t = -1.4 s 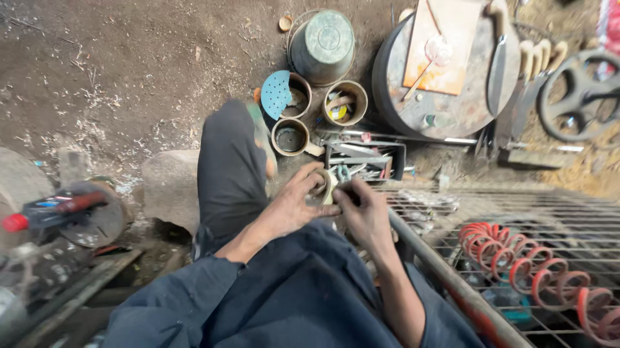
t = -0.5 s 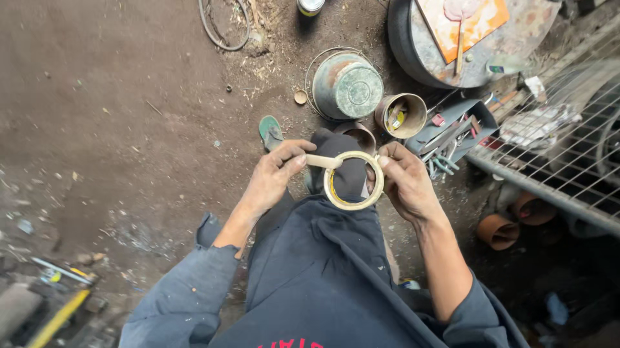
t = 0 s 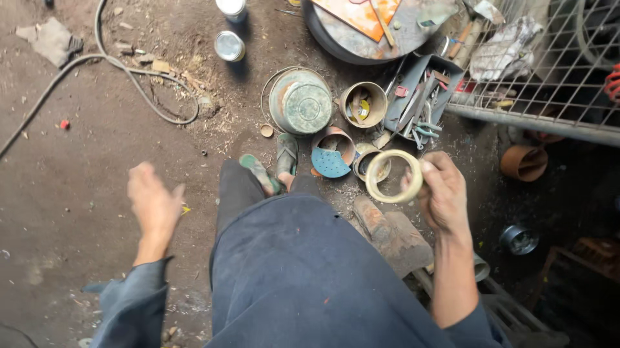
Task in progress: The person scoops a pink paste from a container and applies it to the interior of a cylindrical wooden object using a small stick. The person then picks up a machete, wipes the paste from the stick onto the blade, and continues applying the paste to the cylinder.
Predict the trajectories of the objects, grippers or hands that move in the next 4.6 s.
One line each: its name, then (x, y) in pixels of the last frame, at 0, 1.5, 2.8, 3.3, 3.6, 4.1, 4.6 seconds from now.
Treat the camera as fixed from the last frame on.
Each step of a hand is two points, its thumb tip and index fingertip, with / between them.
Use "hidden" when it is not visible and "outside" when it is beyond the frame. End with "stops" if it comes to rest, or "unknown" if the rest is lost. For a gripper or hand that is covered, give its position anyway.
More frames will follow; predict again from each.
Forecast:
roll of masking tape: (394, 177) outside outside stops
flat wooden spatula stick: (383, 24) outside outside outside outside outside outside
left hand: (180, 188)/(151, 168) outside outside outside unknown
right hand: (426, 164)/(420, 164) outside (383, 30)/(388, 31) outside outside outside outside

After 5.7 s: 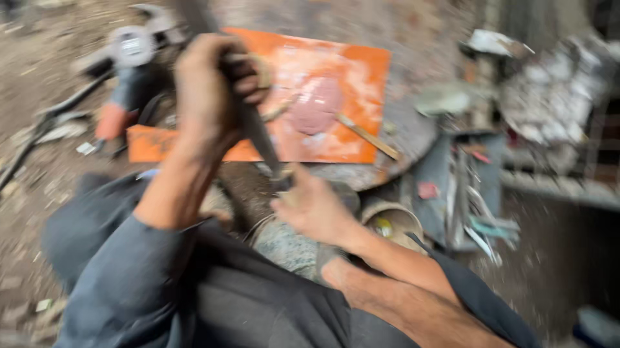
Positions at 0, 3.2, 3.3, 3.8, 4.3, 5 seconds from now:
flat wooden spatula stick: (368, 137) (368, 137) (368, 137) (368, 137) (368, 137) (357, 130)
wooden machete handle with metal collar: (284, 184) (452, 143) (438, 141) (367, 176) (340, 191) (309, 189)
left hand: (231, 36)/(235, 53) (270, 56)/(257, 39) (296, 104)/(286, 97) (369, 194)/(357, 159) (348, 204)/(345, 172) (327, 175)/(319, 175)
right hand: (278, 204)/(282, 180) (459, 150)/(468, 142) (445, 146)/(453, 136) (402, 169)/(388, 159) (350, 201)/(342, 187) (366, 151)/(371, 134)

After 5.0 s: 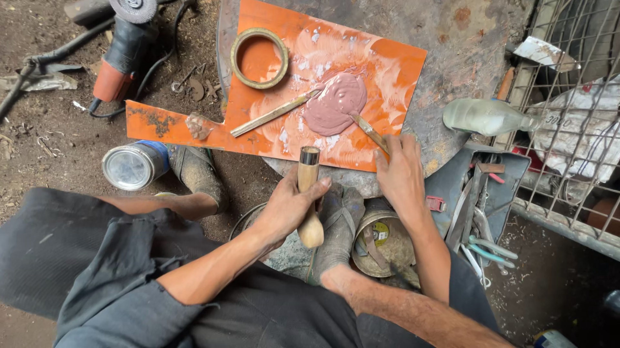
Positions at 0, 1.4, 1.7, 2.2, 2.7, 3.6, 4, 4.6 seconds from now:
flat wooden spatula stick: (373, 135) (371, 135) (377, 140) (393, 139) (394, 142) (433, 140) (401, 157) (393, 157)
wooden machete handle with metal collar: (309, 191) (296, 114) (283, 99) (296, 98) (302, 98) (327, 114) (342, 117) (341, 116)
left hand: (331, 181)/(322, 176) (323, 123)/(309, 91) (312, 106)/(299, 82) (323, 107)/(310, 81) (328, 111)/(316, 78) (344, 133)/(331, 99) (359, 137)/(346, 98) (358, 138)/(347, 104)
right hand: (376, 155)/(385, 138) (378, 148)/(379, 137) (375, 155)/(380, 145) (395, 155)/(400, 144) (394, 155)/(393, 151) (433, 161)/(435, 141) (410, 177)/(407, 153) (405, 180)/(401, 155)

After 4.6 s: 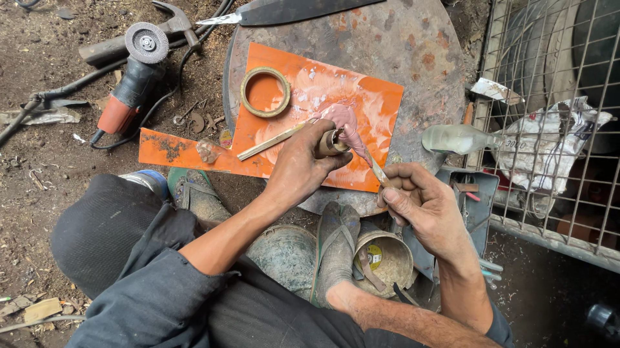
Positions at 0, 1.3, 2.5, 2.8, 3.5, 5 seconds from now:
flat wooden spatula stick: (379, 172) (380, 172) (382, 168) (385, 170) (392, 163) (370, 148)
wooden machete handle with metal collar: (332, 144) (334, 144) (335, 144) (337, 144) (337, 143) (312, 130)
left hand: (348, 162)/(337, 134) (350, 162)/(339, 133) (353, 164)/(340, 133) (352, 164)/(339, 132) (351, 164)/(339, 130) (335, 142)/(321, 122)
right hand: (389, 194)/(384, 175) (388, 190)/(383, 174) (396, 184)/(386, 172) (387, 196)/(398, 170) (388, 192)/(391, 169) (378, 162)/(380, 154)

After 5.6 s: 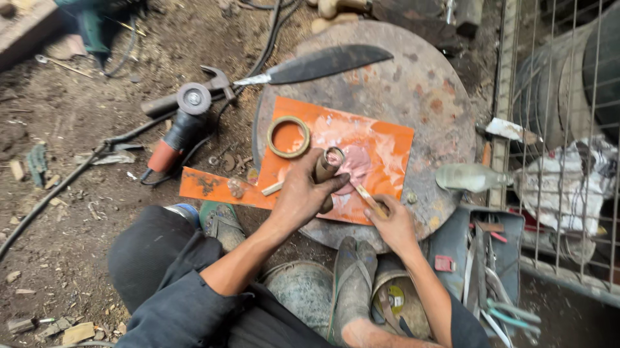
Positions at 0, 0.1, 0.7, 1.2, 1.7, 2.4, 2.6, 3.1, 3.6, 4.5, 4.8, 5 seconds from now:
flat wooden spatula stick: (371, 201) (373, 201) (386, 192) (387, 204) (394, 200) (392, 201) (391, 201) (388, 202) (387, 203) (405, 201) (403, 202) (400, 203)
wooden machete handle with metal collar: (327, 167) (329, 167) (328, 166) (329, 170) (332, 172) (343, 180) (343, 181) (343, 180) (343, 180) (347, 183) stops
left hand: (348, 178)/(337, 167) (348, 177)/(336, 166) (347, 179)/(335, 169) (348, 183)/(338, 171) (350, 186)/(339, 172) (356, 196)/(347, 176) (358, 197)/(348, 176) (360, 197)/(349, 174) stops
right hand: (367, 211)/(374, 200) (370, 211)/(376, 200) (387, 204)/(385, 194) (388, 207)/(385, 202) (396, 204)/(394, 196) (396, 218)/(394, 201) (389, 217)/(392, 200) (388, 216)/(389, 203) (390, 216)/(394, 200) (407, 225)/(416, 198) (408, 221)/(406, 205) (409, 218)/(402, 203)

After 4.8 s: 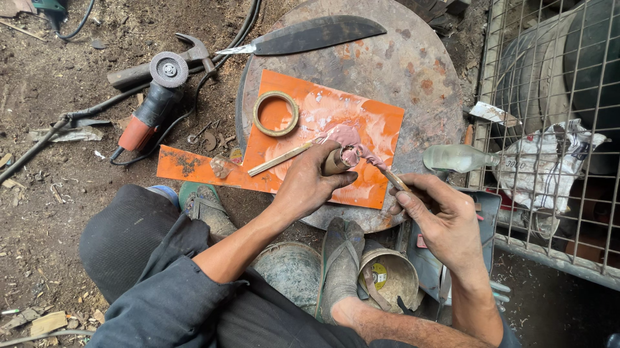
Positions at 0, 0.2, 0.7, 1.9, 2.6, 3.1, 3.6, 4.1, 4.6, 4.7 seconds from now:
flat wooden spatula stick: (396, 181) (393, 182) (391, 189) (377, 170) (364, 186) (389, 174) (396, 179) (394, 176) (382, 182) (380, 181)
wooden machete handle with metal collar: (340, 160) (340, 161) (339, 162) (317, 147) (318, 150) (322, 150) (327, 151) (329, 153) (340, 162) (340, 164)
left hand: (354, 180)/(342, 152) (353, 180)/(341, 149) (353, 180)/(343, 152) (337, 159)/(328, 141) (338, 160)/(329, 141) (342, 162)/(331, 141) (342, 166)/(331, 142) (342, 170)/(330, 144) (351, 180)/(343, 152) (352, 184)/(345, 157)
right hand: (401, 199)/(399, 183) (402, 196)/(395, 182) (398, 209)/(395, 193) (383, 182)/(385, 173) (360, 195)/(365, 184) (391, 186)/(395, 173) (399, 184)/(393, 176) (399, 185)/(393, 175) (388, 196)/(384, 181) (385, 194)/(381, 180)

